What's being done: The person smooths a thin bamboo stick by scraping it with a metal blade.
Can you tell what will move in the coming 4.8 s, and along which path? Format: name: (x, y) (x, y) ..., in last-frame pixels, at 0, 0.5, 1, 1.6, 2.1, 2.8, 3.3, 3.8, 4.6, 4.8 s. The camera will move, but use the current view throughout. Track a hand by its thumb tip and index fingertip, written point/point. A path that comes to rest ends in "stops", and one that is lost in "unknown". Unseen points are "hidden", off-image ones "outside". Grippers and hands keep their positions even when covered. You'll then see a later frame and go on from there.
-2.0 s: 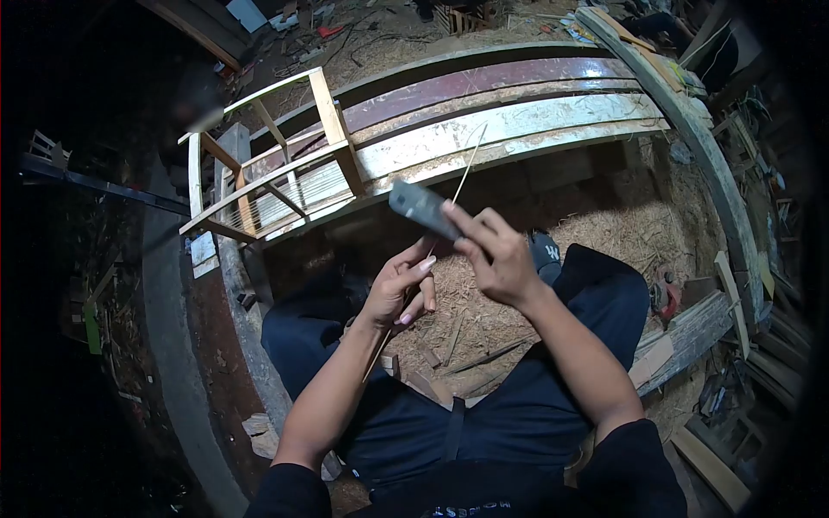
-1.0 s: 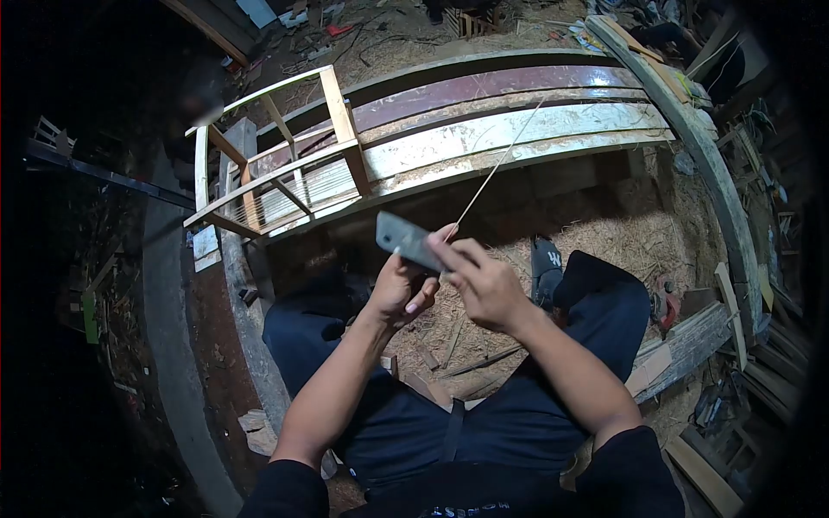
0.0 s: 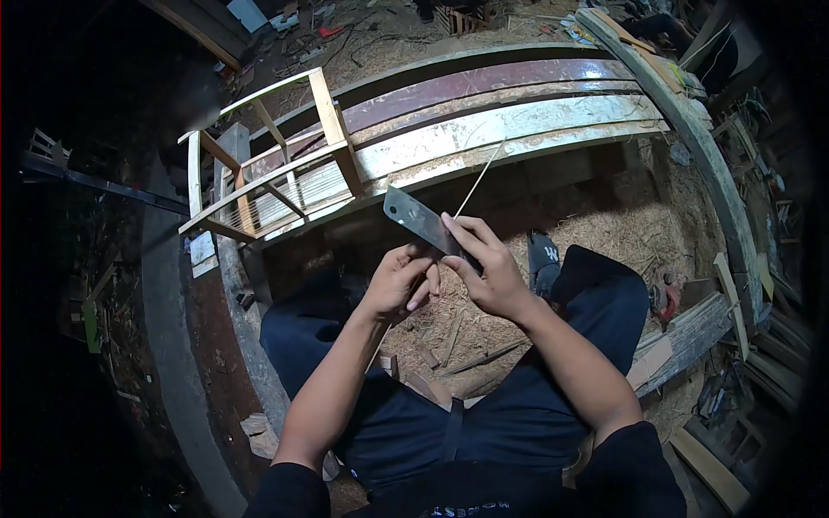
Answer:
thin bamboo stick: (434, 250) (426, 248) (426, 228) (426, 248) (433, 257) (445, 256) (484, 235) (441, 255) (452, 246) (454, 242)
metal cleaver blade: (447, 238) (445, 230) (424, 249) (449, 225) (486, 203) (501, 198) (577, 179) (482, 200) (505, 194) (512, 194)
left hand: (428, 254)/(445, 251) (415, 253)/(436, 233) (414, 242)/(428, 212) (421, 255)/(439, 226) (426, 263)/(446, 235) (440, 259)/(459, 243) (436, 269)/(457, 257) (437, 259)/(454, 240) (429, 268)/(445, 247) (429, 268)/(445, 251)
right hand: (451, 261)/(447, 215) (452, 250)/(446, 210) (437, 267)/(419, 232) (460, 241)/(446, 206) (486, 214)/(480, 180) (499, 195)/(489, 169) (585, 151)/(565, 144) (481, 216)/(478, 181) (479, 213)/(489, 175) (488, 202)/(490, 182)

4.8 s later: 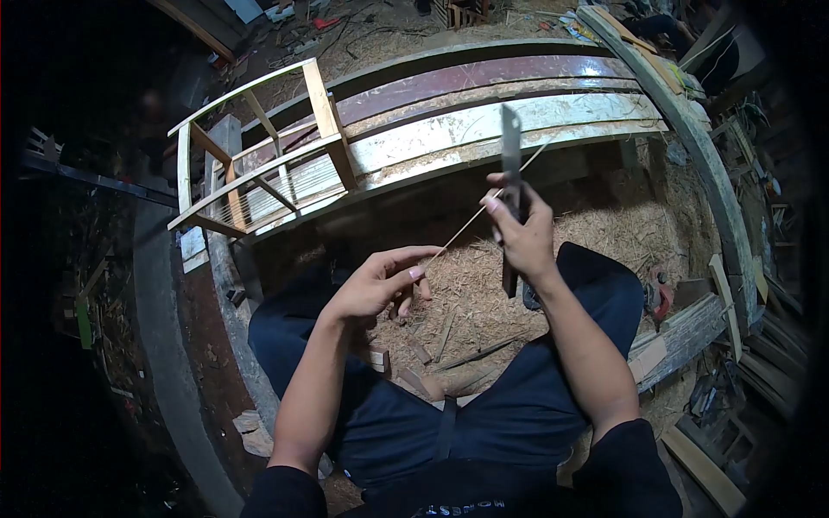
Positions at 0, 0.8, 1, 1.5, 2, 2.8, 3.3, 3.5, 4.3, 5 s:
thin bamboo stick: (451, 241) (424, 246) (422, 249) (418, 244) (420, 239) (417, 243) (425, 236) (424, 235) (428, 233) (429, 230)
metal cleaver blade: (512, 192) (450, 226) (449, 226) (459, 206) (449, 226) (449, 222) (460, 205) (451, 223) (450, 220) (439, 231)
left hand: (425, 268)/(442, 249) (416, 251)/(434, 231) (417, 254)/(436, 237) (414, 250)/(431, 230) (410, 250)/(425, 233) (407, 246)/(425, 228) (414, 248)/(428, 228) (410, 250)/(427, 227) stops
right hand: (486, 200)/(489, 179) (461, 235)/(444, 199) (465, 240)/(441, 199) (471, 221)/(457, 178) (463, 236)/(446, 196) (461, 235)/(444, 198) (473, 217)/(461, 178) (466, 233)/(448, 196) (469, 237)/(448, 199) (456, 250)/(434, 213)

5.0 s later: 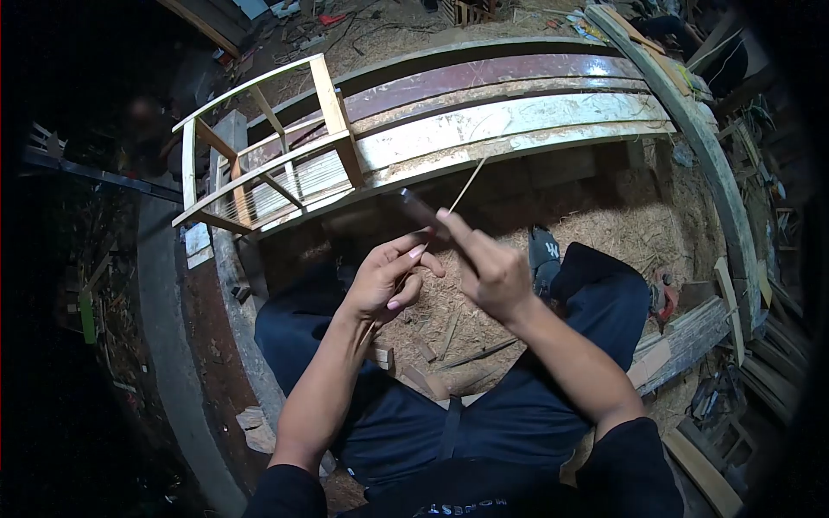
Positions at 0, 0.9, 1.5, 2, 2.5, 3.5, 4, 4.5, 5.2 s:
thin bamboo stick: (438, 229) (442, 221) (442, 209) (448, 205) (446, 213) (452, 216) (477, 216) (468, 199) (458, 199)
metal cleaver blade: (448, 231) (437, 245) (434, 245) (474, 198) (471, 207) (509, 190) (511, 202) (470, 222) (450, 227)
left hand: (415, 249)/(435, 230) (415, 247)/(433, 230) (413, 247)/(431, 223) (421, 248)/(440, 217) (416, 248)/(437, 224) (421, 250)/(443, 224) (443, 258)/(461, 240) (433, 251)/(446, 235) (422, 249)/(436, 231)
right hand: (466, 250)/(444, 213) (462, 259)/(437, 217) (464, 263)/(434, 228) (488, 210)/(477, 174) (487, 222)/(473, 182) (510, 191)/(513, 153) (502, 194)/(493, 184) (479, 229)/(478, 186) (467, 245)/(454, 198)

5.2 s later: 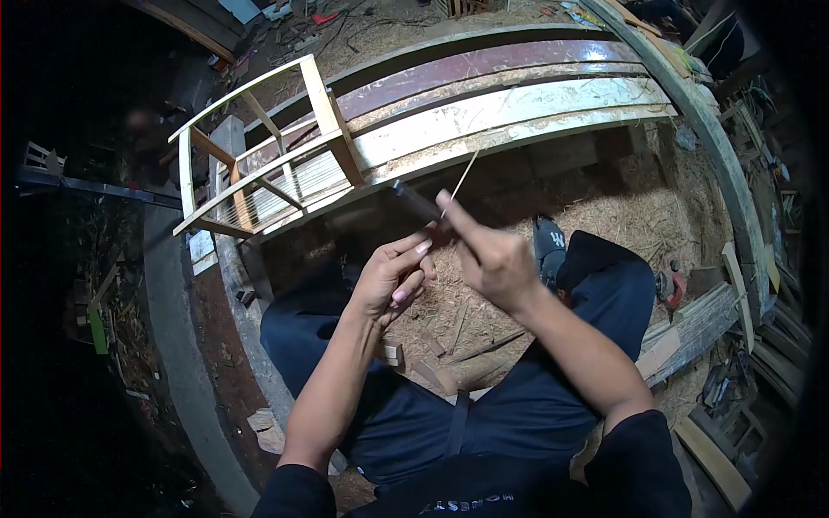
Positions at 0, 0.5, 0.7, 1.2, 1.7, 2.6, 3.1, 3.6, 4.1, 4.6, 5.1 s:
thin bamboo stick: (455, 193) (453, 179) (455, 169) (455, 176) (460, 172) (461, 179) (463, 176) (456, 171) (448, 172) (458, 170) (447, 171)
metal cleaver blade: (447, 223) (443, 226) (465, 204) (448, 223) (433, 230) (436, 234) (452, 212) (456, 210) (439, 228) (429, 238) (446, 214)
right hand: (466, 240)/(448, 193) (463, 244)/(441, 199) (477, 223)/(463, 176) (468, 240)/(448, 195) (465, 251)/(433, 209) (456, 249)/(436, 208) (468, 233)/(455, 187) (471, 227)/(455, 184) (459, 242)/(438, 201) (455, 253)/(426, 216) (470, 235)/(444, 192)

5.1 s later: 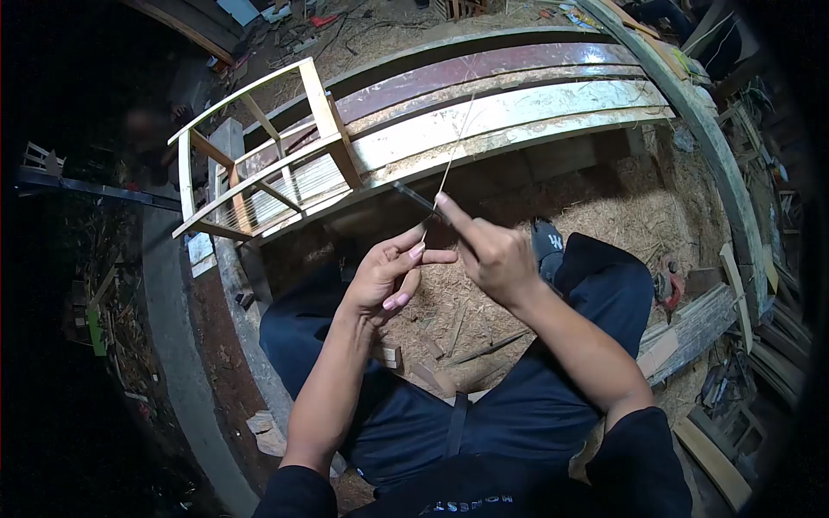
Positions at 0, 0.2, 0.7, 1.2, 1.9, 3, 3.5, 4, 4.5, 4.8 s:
thin bamboo stick: (446, 175) (444, 173) (451, 175) (500, 186) (486, 180) (465, 187) (464, 188) (466, 188) (475, 200) (477, 197)
metal cleaver blade: (444, 218) (444, 218) (442, 233) (518, 191) (532, 189) hidden (523, 199) (523, 195) (503, 194) (540, 183)
left hand: (415, 243)/(435, 225) (413, 244)/(432, 226) (420, 259)/(432, 225) (439, 275)/(448, 254) (362, 218)/(376, 208) (355, 223)/(345, 184) (353, 220)/(350, 190) (353, 219)/(355, 197) (407, 255)/(417, 242) (399, 251)/(408, 240)
right hand: (468, 238)/(443, 196) (468, 239)/(443, 196) (456, 242)/(438, 204) (509, 177)/(496, 170) (532, 160)/(522, 163) unknown

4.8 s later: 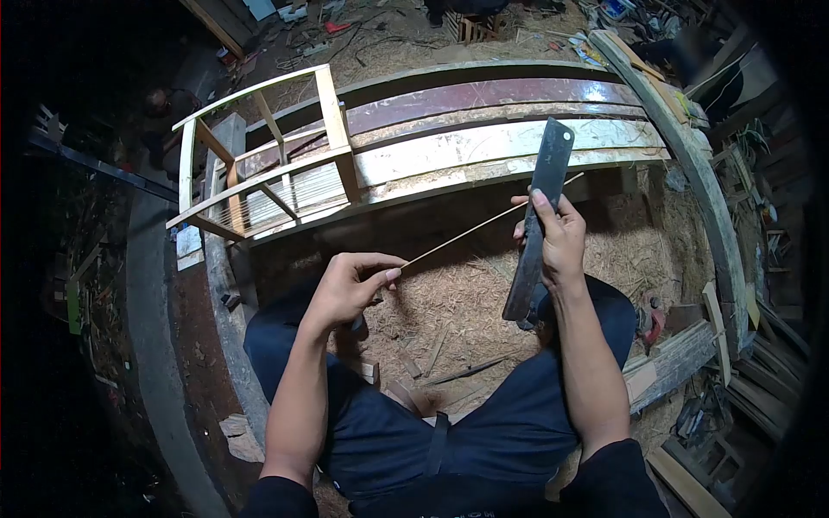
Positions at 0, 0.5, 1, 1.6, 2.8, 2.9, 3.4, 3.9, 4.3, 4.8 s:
thin bamboo stick: (479, 225) (462, 246) (437, 250) (426, 268) (415, 281) (416, 282) (415, 283) (416, 287) (412, 288) (408, 290)
metal cleaver blade: (540, 218) (508, 224) (448, 250) (448, 252) (449, 255) (476, 226) (454, 254) (454, 247) (462, 248) (447, 259)
left hand: (397, 271)/(407, 261) (436, 276)/(451, 256) (430, 271)/(440, 250) (427, 267)/(441, 248) (423, 275)/(434, 248) (422, 275)/(434, 248) (420, 274)/(432, 247) (423, 273)/(438, 251) (421, 273)/(436, 251) (417, 270)/(431, 252)
right hand: (538, 192)/(527, 195) (491, 223)/(490, 230) (469, 262)/(468, 254) (466, 261)/(469, 258) (467, 266)/(470, 260) (477, 252)/(482, 246) (467, 264)/(474, 262) (469, 261)/(475, 257) (467, 258)/(473, 256) (455, 262)/(464, 261)

